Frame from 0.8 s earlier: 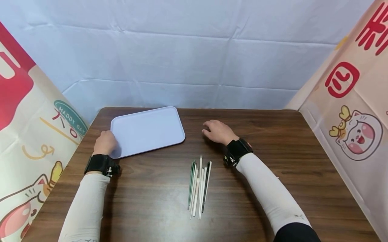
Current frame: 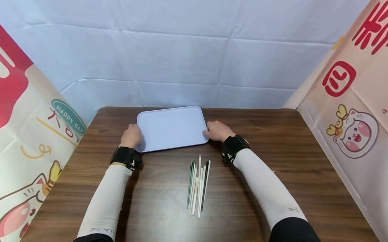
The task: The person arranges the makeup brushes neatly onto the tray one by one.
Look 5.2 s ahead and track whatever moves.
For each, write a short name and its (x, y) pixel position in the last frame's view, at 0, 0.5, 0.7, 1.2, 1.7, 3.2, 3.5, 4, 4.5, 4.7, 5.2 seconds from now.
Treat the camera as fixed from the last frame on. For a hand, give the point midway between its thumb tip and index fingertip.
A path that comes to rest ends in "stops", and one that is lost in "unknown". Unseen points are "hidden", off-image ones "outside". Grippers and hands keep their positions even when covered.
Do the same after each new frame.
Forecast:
pale blue tray: (172, 128) (181, 129) (186, 128) (195, 129) stops
left hand: (142, 132) (150, 130) (157, 128) (165, 128) stops
right hand: (211, 132) (222, 136) (227, 138) (237, 140) (238, 139) (218, 170) (216, 178) stops

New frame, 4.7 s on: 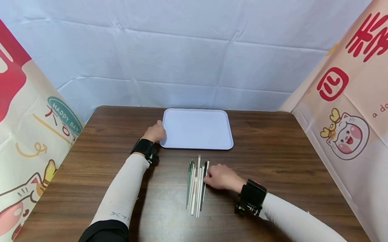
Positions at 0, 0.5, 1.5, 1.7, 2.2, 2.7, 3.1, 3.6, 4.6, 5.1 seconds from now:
short white makeup brush: (206, 181) (206, 180) (216, 172) (217, 167) (218, 154) (220, 144) (221, 137) (222, 133) (225, 130) (225, 130)
right hand: (214, 181) (214, 180) (221, 171) (222, 166) (224, 153) (225, 143) (226, 136) (227, 131) (228, 128) (229, 129)

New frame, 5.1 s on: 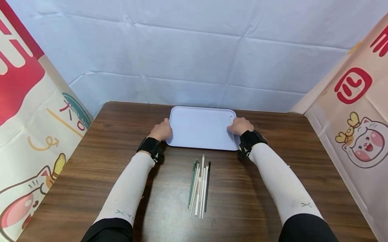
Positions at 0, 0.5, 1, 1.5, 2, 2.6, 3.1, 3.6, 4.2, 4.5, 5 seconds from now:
right hand: (237, 129) (237, 129) (238, 128) (238, 129) (236, 131) (232, 141) (228, 150) (227, 155) (222, 165) (220, 170) (216, 178)

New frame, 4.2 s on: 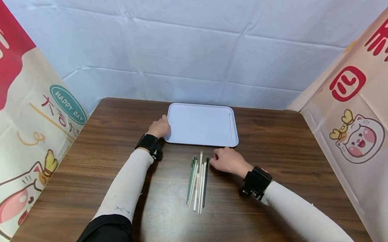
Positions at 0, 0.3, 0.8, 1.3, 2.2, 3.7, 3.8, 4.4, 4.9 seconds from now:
dark green makeup brush: (206, 183) (206, 183) (205, 183) (206, 183) (213, 183) (224, 158) (224, 158) (224, 150) (225, 144)
right hand: (220, 162) (218, 166) (214, 174) (215, 176) (219, 178) (229, 155) (229, 153) (230, 146) (231, 141)

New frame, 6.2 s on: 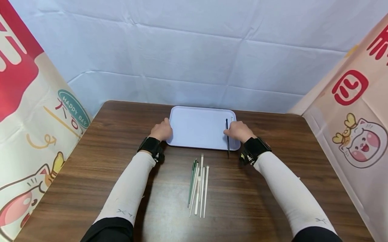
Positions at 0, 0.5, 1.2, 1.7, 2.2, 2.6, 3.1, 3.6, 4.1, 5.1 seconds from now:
dark green makeup brush: (228, 138) (227, 134) (228, 132) stops
right hand: (233, 133) (233, 132) (234, 129) (234, 128) (234, 128) (233, 128) (233, 128) (234, 126) (233, 129) (226, 142)

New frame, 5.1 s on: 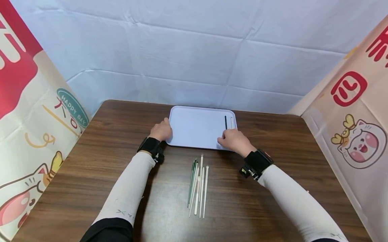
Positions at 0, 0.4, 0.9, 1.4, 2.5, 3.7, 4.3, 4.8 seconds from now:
long white makeup brush: (206, 192) (206, 192) (206, 192) (206, 192) (206, 191) (212, 190) (213, 188) (213, 186)
right hand: (226, 142) (226, 147) (224, 152) (221, 161) (214, 179) (217, 184) (219, 182) (219, 179)

